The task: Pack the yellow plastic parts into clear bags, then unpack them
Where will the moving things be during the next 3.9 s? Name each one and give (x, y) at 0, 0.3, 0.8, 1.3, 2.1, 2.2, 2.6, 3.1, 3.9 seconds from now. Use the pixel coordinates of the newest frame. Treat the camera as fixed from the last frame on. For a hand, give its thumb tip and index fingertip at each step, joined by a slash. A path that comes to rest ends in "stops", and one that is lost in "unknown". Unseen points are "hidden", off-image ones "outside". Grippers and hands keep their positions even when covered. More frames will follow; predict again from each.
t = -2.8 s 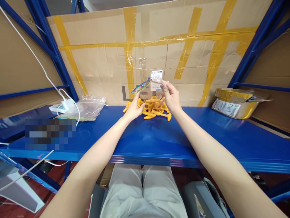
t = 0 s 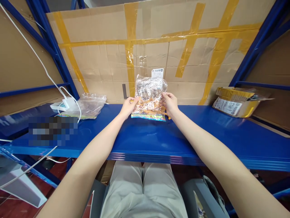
clear plastic bag with colorful header: (150, 98) (154, 97) (153, 98) (147, 106) (146, 111) (147, 110) (159, 86) (156, 89) (159, 94)
left hand: (140, 98)/(137, 103) (144, 101)/(139, 107) (140, 96)/(141, 105) (135, 96)/(133, 102) (129, 94)/(131, 99) (128, 92)/(131, 99) (129, 89)/(138, 99) (142, 101)/(141, 106) (143, 114)/(148, 100)
right hand: (161, 91)/(164, 95) (166, 92)/(168, 94) (168, 89)/(167, 93) (158, 98)/(162, 98) (157, 98)/(161, 100) (158, 97)/(162, 99) (172, 89)/(175, 94) (166, 92)/(167, 95) (171, 90)/(171, 93)

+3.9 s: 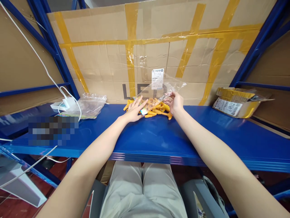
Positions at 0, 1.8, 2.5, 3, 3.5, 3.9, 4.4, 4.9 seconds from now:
clear plastic bag with colorful header: (159, 94) (90, 103) (90, 107) stops
yellow T-handle corkscrew: hidden hidden hidden (141, 98) (138, 102) (140, 106) (140, 107) (140, 108)
yellow plastic cap: hidden hidden hidden (152, 98) (148, 104) (152, 105) (151, 107) (151, 108)
left hand: (143, 114)/(148, 100) (103, 112)/(100, 112) (134, 97)/(133, 92) (145, 97)/(148, 104) (136, 95)/(140, 100) (145, 107)/(145, 101) (142, 109)/(143, 106) (141, 110)/(142, 109)
right hand: (172, 90)/(171, 94) (160, 99)/(159, 101) (154, 109)/(152, 106) (152, 100)/(149, 96) (147, 106)/(143, 101) (152, 106)/(151, 105) (152, 108)/(150, 109) (151, 109)/(150, 109)

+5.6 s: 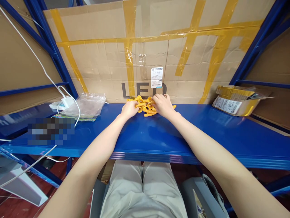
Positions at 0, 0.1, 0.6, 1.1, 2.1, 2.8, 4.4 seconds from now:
yellow T-handle corkscrew: (137, 105) (135, 105) (122, 95) (118, 92) hidden (110, 104) (108, 103)
yellow plastic cap: (154, 101) (154, 100) (175, 91) (184, 105) (180, 103) (180, 103) (172, 101)
left hand: (137, 108)/(139, 106) (135, 107)/(137, 105) (125, 101)/(125, 94) (119, 100)/(119, 94) unknown
right hand: (154, 103)/(152, 101) (154, 103)/(151, 101) (172, 91)/(173, 91) (180, 108)/(182, 108) (177, 106)/(181, 106) (179, 107)/(180, 107) (168, 109)/(169, 108)

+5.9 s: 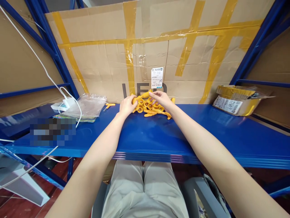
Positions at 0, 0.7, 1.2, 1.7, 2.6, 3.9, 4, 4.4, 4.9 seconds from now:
yellow T-handle corkscrew: (135, 99) (137, 102) (139, 104) (139, 106) (140, 107) hidden hidden (118, 92) (119, 93)
yellow plastic cap: (148, 94) (152, 100) (151, 103) (150, 105) (150, 106) (179, 105) (180, 104) (179, 103) (178, 102)
left hand: (137, 101)/(137, 97) (138, 104)/(139, 100) (139, 106)/(141, 102) (141, 108)/(142, 106) (141, 109)/(142, 108) unknown
right hand: (148, 92)/(150, 96) (153, 104)/(151, 100) (150, 106)/(150, 105) (150, 106)/(150, 106) (150, 107)/(150, 109) unknown

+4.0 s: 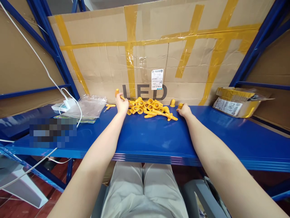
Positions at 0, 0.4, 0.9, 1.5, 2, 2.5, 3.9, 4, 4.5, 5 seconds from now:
yellow T-handle corkscrew: hidden (118, 93) (119, 94) (119, 96) (120, 103) (114, 102) (113, 106) stops
yellow T-handle corkscrew: hidden hidden hidden hidden hidden hidden hidden hidden (163, 89) (136, 90)
yellow plastic cap: hidden hidden hidden hidden hidden hidden hidden hidden (166, 88) (151, 93)
right hand: (177, 109)/(181, 105) (176, 108)/(178, 109) (174, 109)/(174, 107) (174, 107)/(175, 106) (174, 107)/(174, 107) (173, 108)/(174, 107) (163, 106)/(166, 109) (163, 107)/(165, 108) (163, 92)/(165, 83) (147, 96)/(148, 90)

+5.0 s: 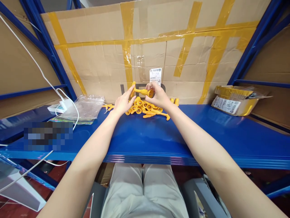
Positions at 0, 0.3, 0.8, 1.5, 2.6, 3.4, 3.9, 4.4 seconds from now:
yellow T-handle corkscrew: (134, 90) (132, 92) (136, 95) (136, 97) (136, 103) (125, 98) (111, 95) hidden
yellow plastic cap: (149, 93) (148, 94) (147, 95) (147, 97) (147, 101) (154, 92) (183, 104) (182, 103)
left hand: (135, 97)/(134, 86) (133, 96)/(135, 89) (137, 99)/(138, 93) (137, 100)/(138, 96) (136, 105)/(137, 102) (124, 103)/(127, 99) (117, 100)/(119, 94) unknown
right hand: (146, 96)/(146, 89) (147, 98)/(145, 94) (148, 96)/(146, 96) (148, 97)/(147, 98) (149, 101)/(147, 100) (153, 94)/(153, 92) (180, 103)/(183, 102) (179, 109)/(180, 107)

